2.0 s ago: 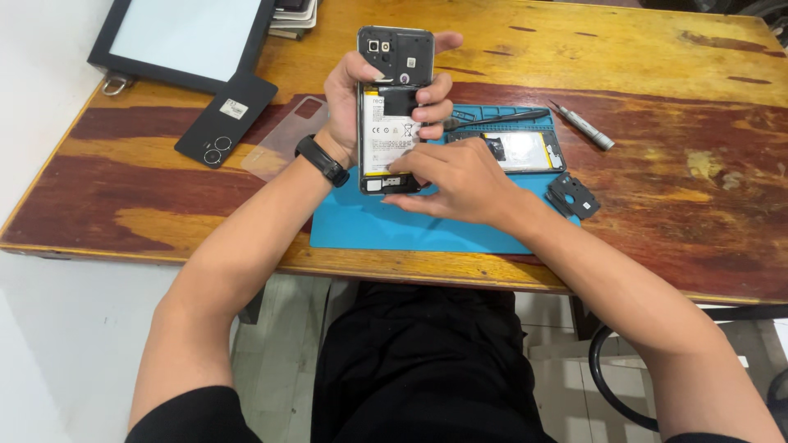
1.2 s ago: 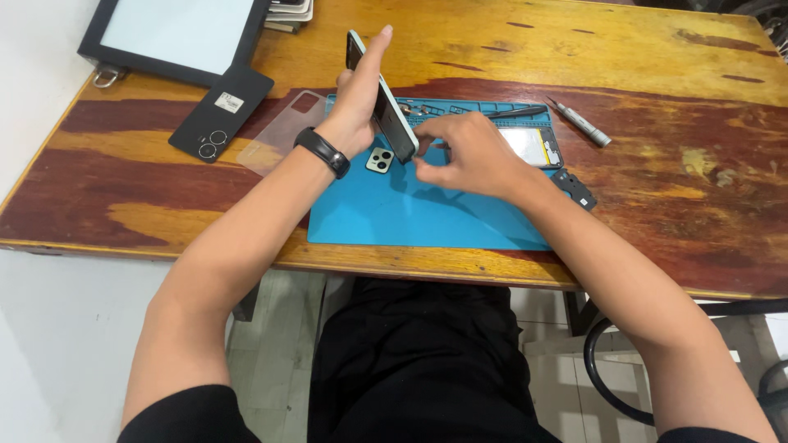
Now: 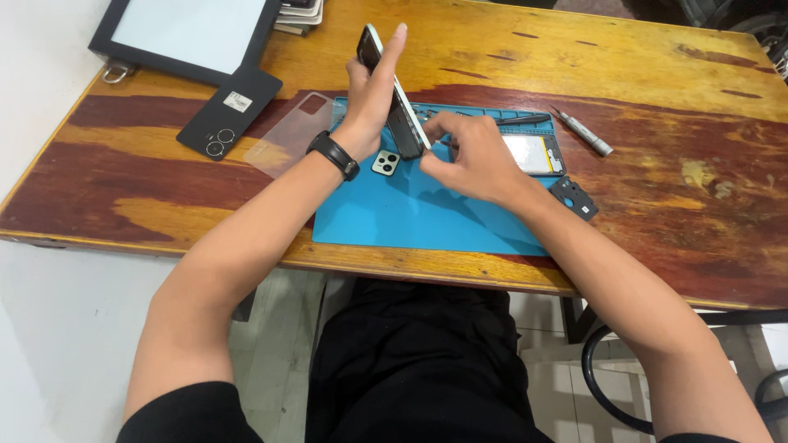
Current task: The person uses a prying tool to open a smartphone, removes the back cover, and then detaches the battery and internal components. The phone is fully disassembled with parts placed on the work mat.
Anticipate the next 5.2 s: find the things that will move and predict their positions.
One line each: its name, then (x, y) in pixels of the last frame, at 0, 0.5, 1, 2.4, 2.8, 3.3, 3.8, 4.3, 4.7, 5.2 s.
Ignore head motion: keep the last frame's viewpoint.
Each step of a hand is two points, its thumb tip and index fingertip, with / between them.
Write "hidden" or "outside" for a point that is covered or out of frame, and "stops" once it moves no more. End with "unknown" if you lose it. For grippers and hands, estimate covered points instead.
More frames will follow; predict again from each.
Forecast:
smartphone body with circuit board: (393, 98) (410, 108) (412, 108) (397, 104) (389, 99) (406, 111) (418, 115) stops
phone midframe with pale green rim: (400, 90) (424, 103) (425, 101) (439, 98) (484, 81) (470, 112) (481, 113) (478, 120) stops
left hand: (400, 38)/(385, 59) (406, 44)/(404, 58) (409, 42)/(406, 56) (400, 36)/(430, 52) (377, 34)/(410, 46) (412, 63)/(443, 52) (436, 82)/(457, 55) stops
right hand: (427, 156)/(427, 140) (432, 136)/(433, 120) (430, 134)/(433, 116) (468, 97)/(464, 84) (509, 75)/(493, 67) (480, 100)/(472, 109) (480, 111)/(470, 124) (478, 125)/(468, 121) (478, 123)/(468, 121) (476, 114)/(485, 124)

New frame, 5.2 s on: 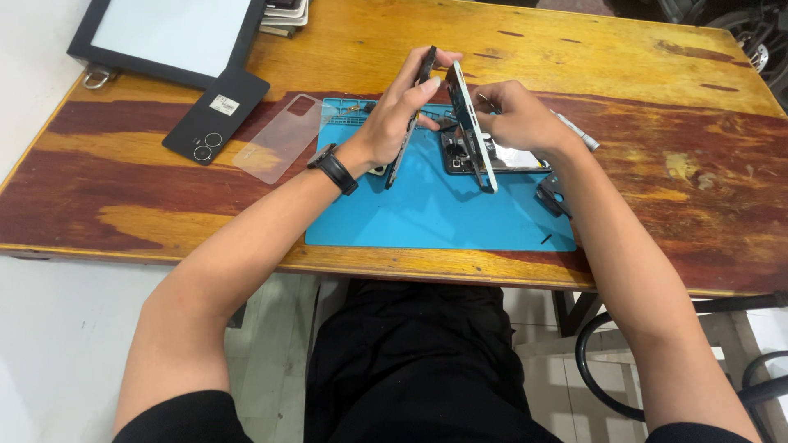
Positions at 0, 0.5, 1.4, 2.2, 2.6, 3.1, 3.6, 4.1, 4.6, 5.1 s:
smartphone body with circuit board: (411, 118) (414, 118) (384, 104) (396, 123) stops
phone midframe with pale green rim: (472, 127) (469, 129) (501, 143) (522, 146) stops
white battery with yellow edges: hidden hidden (384, 119) (392, 139) stops
blue-handled metal pry tool: hidden hidden hidden (474, 113) (471, 119) (472, 87) (474, 71) (498, 67) (489, 74) (489, 77)
left hand: (429, 88)/(449, 61) (433, 88)/(453, 58) (366, 34)/(426, 46) (392, 40)/(446, 57) (399, 47)/(443, 63) stops
right hand: (467, 118)/(475, 127) (454, 115)/(467, 116) (473, 144)/(495, 101) (493, 59)/(456, 83) (467, 85)/(447, 106) (462, 107)/(460, 50) (459, 117)/(457, 67) (495, 65)/(474, 66) (481, 74)/(472, 76) (479, 78)/(470, 80)

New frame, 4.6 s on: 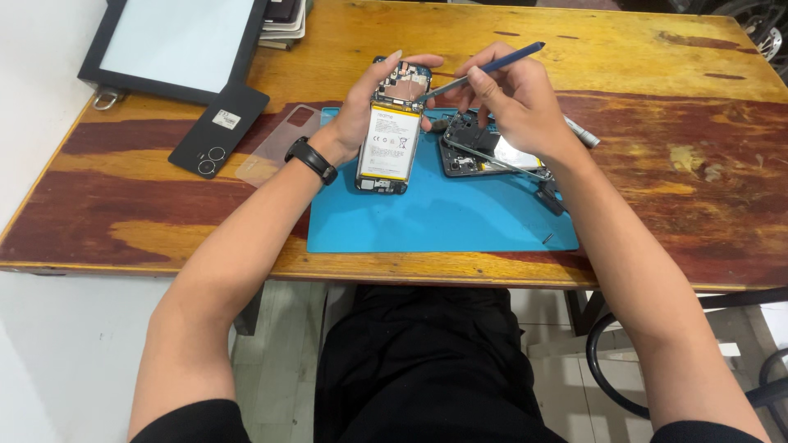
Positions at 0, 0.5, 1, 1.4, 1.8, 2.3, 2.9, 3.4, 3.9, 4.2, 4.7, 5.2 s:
white battery with yellow edges: (389, 144) (391, 143) (389, 144) (390, 143) (396, 145) (395, 145) (407, 142) (410, 142) (394, 151) (399, 147) (407, 155) (480, 141)
blue-handled metal pry tool: (480, 71) (481, 75) (479, 67) (467, 80) (469, 71) (458, 105) (447, 131) (449, 132) (463, 145) (461, 140) (456, 142) (507, 89)
right hand: (472, 72)/(464, 75) (471, 77)/(463, 79) (477, 62)/(465, 69) (460, 82)/(450, 82) (471, 60)/(460, 79) (434, 115)/(436, 105) (425, 133)/(425, 111) (421, 123)/(431, 111) (436, 140)/(443, 132) (426, 143)/(432, 113) (424, 147)/(423, 134) (461, 99)/(463, 111)

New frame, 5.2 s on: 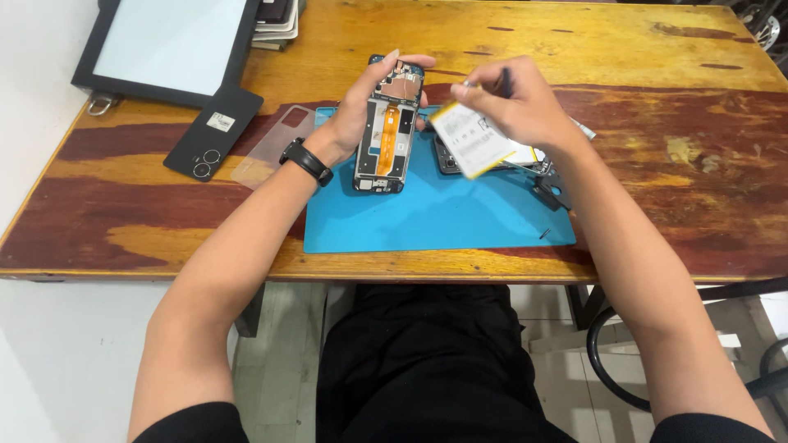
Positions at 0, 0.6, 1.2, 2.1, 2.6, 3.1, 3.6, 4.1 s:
white battery with yellow edges: (473, 139) (482, 197) stops
blue-handled metal pry tool: (505, 84) (470, 130) (425, 156) (421, 155) stops
left hand: (392, 52)/(436, 63) (392, 55)/(437, 66) (388, 50)/(431, 72) (397, 61)/(422, 74) stops
right hand: (459, 95)/(461, 107) (440, 148)/(459, 132) (408, 163)/(396, 150) (401, 163)/(386, 147) (396, 169)/(380, 155) stops

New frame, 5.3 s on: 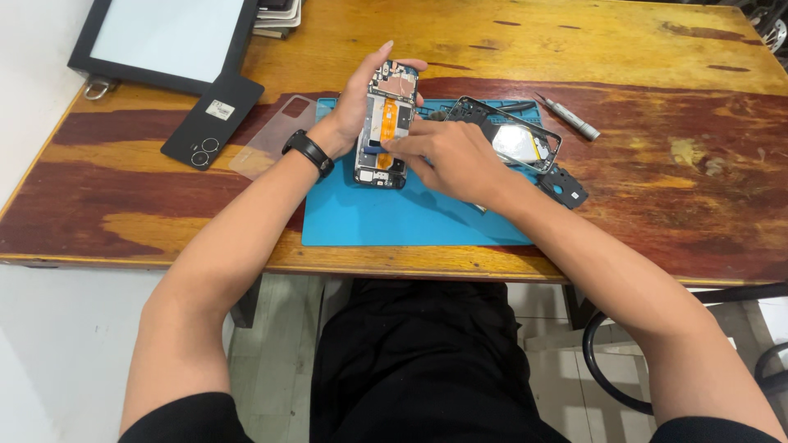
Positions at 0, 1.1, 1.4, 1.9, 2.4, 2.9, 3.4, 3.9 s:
blue-handled metal pry tool: (396, 151) (383, 153) (381, 151) (380, 149) (457, 104) (460, 120) (455, 116) (427, 140)
right hand: (404, 160)/(386, 147) (401, 161)/(386, 151) (398, 158)/(387, 150) (397, 157)/(386, 145) (425, 104)/(425, 101) (439, 87)/(440, 136) (432, 94)/(434, 122) (420, 135)/(408, 141)

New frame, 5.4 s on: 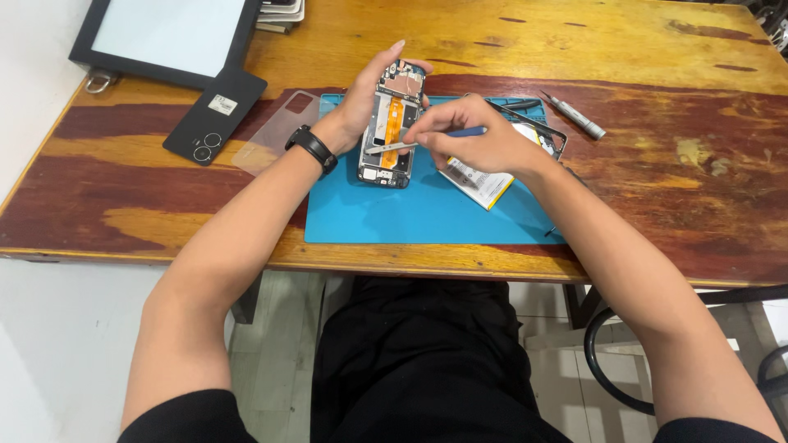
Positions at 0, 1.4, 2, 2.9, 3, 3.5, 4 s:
blue-handled metal pry tool: (426, 140) (426, 149) (419, 154) (410, 158) stops
right hand: (420, 140)/(406, 144) (420, 153)/(406, 146) (411, 156)/(406, 157) (405, 159)/(399, 165) (406, 160)/(401, 165) (412, 156)/(409, 160) (404, 157)/(399, 160)

